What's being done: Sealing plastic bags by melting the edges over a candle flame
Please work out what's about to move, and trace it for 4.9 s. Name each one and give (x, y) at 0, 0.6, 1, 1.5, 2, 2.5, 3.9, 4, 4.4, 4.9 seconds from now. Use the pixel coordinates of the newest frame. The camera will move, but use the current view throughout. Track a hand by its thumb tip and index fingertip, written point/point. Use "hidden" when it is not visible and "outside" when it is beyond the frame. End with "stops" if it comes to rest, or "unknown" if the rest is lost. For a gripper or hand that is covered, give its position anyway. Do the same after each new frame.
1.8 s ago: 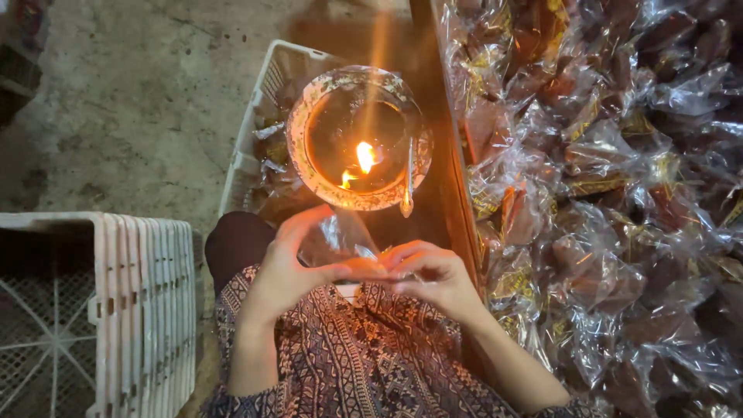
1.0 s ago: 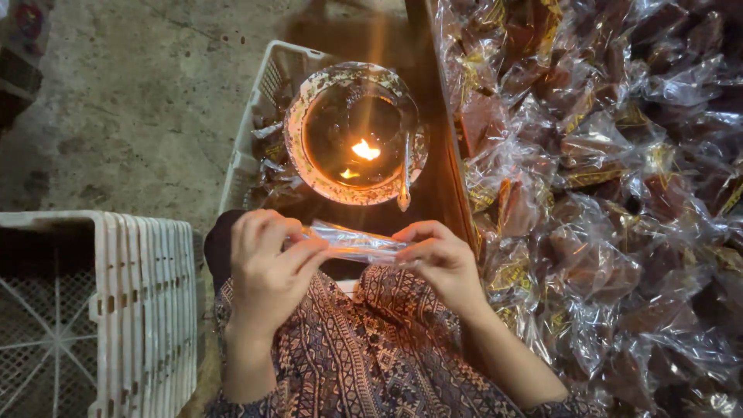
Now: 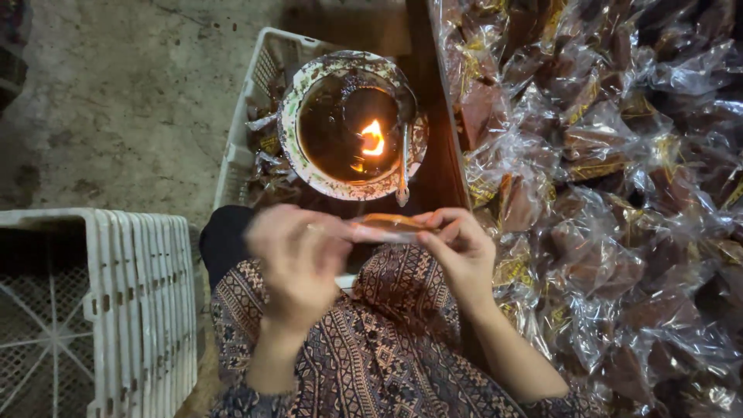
clear plastic bag with brown contents: (385, 229) (402, 246) (408, 255) (379, 245) (389, 215) (373, 195) hidden hidden hidden hidden
left hand: (339, 227)/(333, 212) (369, 264)/(361, 261) (374, 276)/(354, 278) (394, 313)/(400, 289) (371, 347)/(365, 259) (379, 310)/(390, 288) (343, 234)/(349, 228) (351, 236)/(361, 228) (361, 246)/(369, 240) (357, 244)/(365, 241)
right hand: (419, 233)/(435, 248) (430, 257)/(443, 257) (447, 236)/(469, 245) (402, 285)/(369, 263) (390, 205)/(384, 210) (378, 175)/(374, 180) (581, 256)/(634, 214) (559, 289)/(616, 236) (512, 278)/(552, 241) (528, 171)/(553, 143)

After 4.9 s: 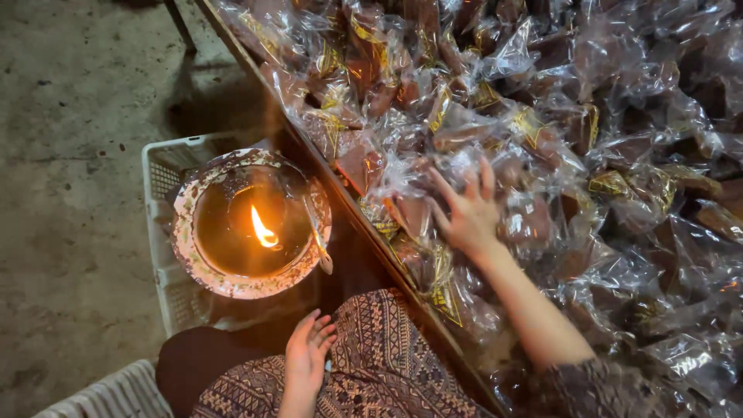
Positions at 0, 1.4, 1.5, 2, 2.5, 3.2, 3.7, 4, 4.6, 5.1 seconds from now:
clear plastic bag with brown contents: hidden (584, 110) (623, 92) (340, 339) (313, 353) (416, 401) (510, 333) (324, 350) (298, 353) (288, 353)
left hand: (310, 321)/(318, 312) (316, 318)/(322, 307) (334, 323)/(339, 313) (316, 326)/(305, 293) (299, 330)/(280, 342) outside outside (358, 398)/(287, 315) (294, 351)/(277, 360) (201, 352)/(256, 367)
right hand: (425, 194)/(433, 164) (585, 118)/(608, 104) (604, 99)/(656, 82) (323, 317)/(309, 344) (327, 351)/(306, 305) (403, 356)/(404, 363) (452, 312)/(458, 315) (368, 338)/(374, 342) (340, 367)/(316, 333) (325, 363)/(310, 344)

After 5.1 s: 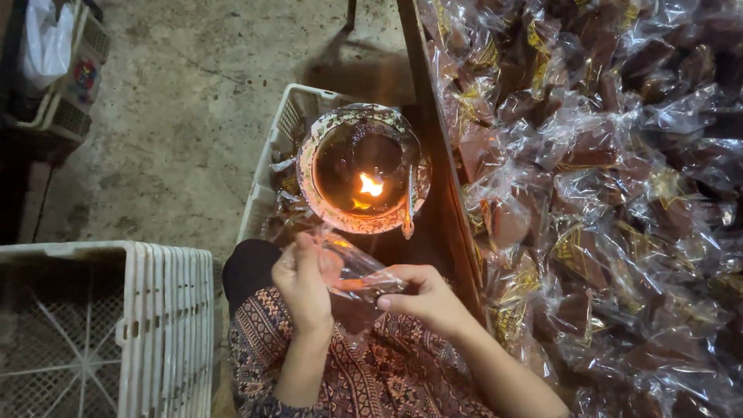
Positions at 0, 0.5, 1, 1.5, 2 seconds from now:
clear plastic bag with brown contents: (358, 276) (361, 258) (376, 258) (378, 252) (371, 258)
left hand: (301, 235)/(331, 272) (312, 288)/(288, 212) (342, 245)/(326, 284) (343, 243)/(313, 219) (324, 231)/(304, 244)
right hand: (381, 303)/(372, 284) (393, 287)/(401, 238) (421, 251)/(427, 256) (417, 254)/(436, 269) (406, 276)/(421, 284)

